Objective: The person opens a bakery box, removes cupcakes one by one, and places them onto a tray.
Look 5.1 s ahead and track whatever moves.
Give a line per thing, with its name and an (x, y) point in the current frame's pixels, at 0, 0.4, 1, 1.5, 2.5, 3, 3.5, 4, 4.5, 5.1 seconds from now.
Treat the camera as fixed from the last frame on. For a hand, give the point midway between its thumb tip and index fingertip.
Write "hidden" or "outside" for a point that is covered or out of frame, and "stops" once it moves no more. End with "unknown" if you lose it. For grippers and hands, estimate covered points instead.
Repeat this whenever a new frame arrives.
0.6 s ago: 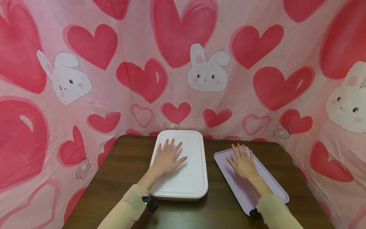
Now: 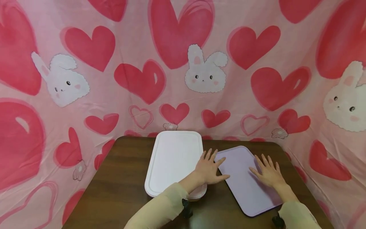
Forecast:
left hand: (228, 168) (242, 185) (239, 185) (242, 182) (244, 178) (212, 163) (173, 154) (159, 156) (154, 154) (155, 153)
right hand: (254, 164) (257, 170) (260, 171) (265, 173) (262, 173) (249, 161) (221, 154) (208, 152) (204, 152) (202, 152)

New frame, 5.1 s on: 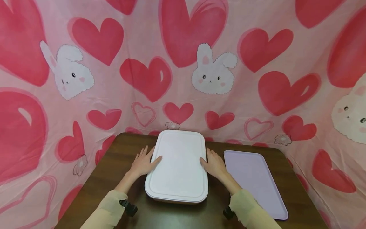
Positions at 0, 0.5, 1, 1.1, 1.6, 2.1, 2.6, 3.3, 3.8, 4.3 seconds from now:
white box lid: (178, 164) (179, 165) (176, 161) (176, 162) (169, 159) (160, 157) (146, 156) (124, 157) (119, 163) (123, 171)
left hand: (157, 152) (156, 153) (153, 150) (151, 151) (143, 151) (133, 150) (122, 149) (106, 153) (98, 156) (107, 164)
right hand: (204, 154) (204, 158) (203, 154) (202, 153) (196, 151) (186, 149) (172, 149) (142, 157) (134, 165) (142, 179)

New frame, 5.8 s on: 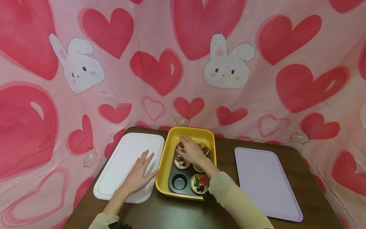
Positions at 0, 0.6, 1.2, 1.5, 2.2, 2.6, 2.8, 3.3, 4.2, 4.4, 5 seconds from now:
chocolate cupcake with fruit topping: (204, 149) (204, 149) (201, 150) (201, 149) (201, 148) (204, 146) (205, 144) (207, 141) (224, 143) (230, 145) (253, 152)
left hand: (154, 163) (167, 172) (169, 175) unknown
right hand: (177, 144) (193, 146) (197, 152) (198, 153) (198, 151) (200, 148) (201, 146) (205, 142) (224, 144) (231, 146) (253, 155)

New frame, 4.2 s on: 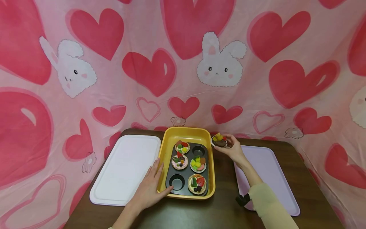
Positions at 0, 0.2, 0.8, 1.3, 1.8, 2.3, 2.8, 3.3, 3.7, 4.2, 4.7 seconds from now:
chocolate cupcake with fruit topping: (220, 141) (226, 143) (248, 150) (261, 151) (264, 152) stops
right hand: (220, 142) (227, 144) (249, 152) (263, 153) (267, 153) (268, 154) (269, 154) (259, 150) (238, 154) (216, 156) (199, 163)

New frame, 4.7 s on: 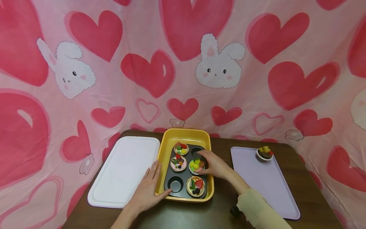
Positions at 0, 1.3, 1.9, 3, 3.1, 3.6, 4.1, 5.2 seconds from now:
pink cupcake with yellow and green fruit: (197, 166) (196, 165) (198, 161) (206, 152) (206, 152) (212, 150) (220, 151) (239, 151)
right hand: (198, 165) (192, 168) (194, 163) (204, 152) (206, 152) (213, 151) (221, 152) (240, 153)

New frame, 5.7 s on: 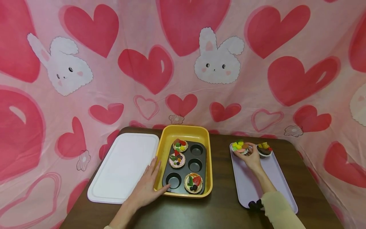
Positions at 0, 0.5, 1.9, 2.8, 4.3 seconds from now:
right hand: (242, 150) (244, 150) (248, 150) (236, 159) (191, 181)

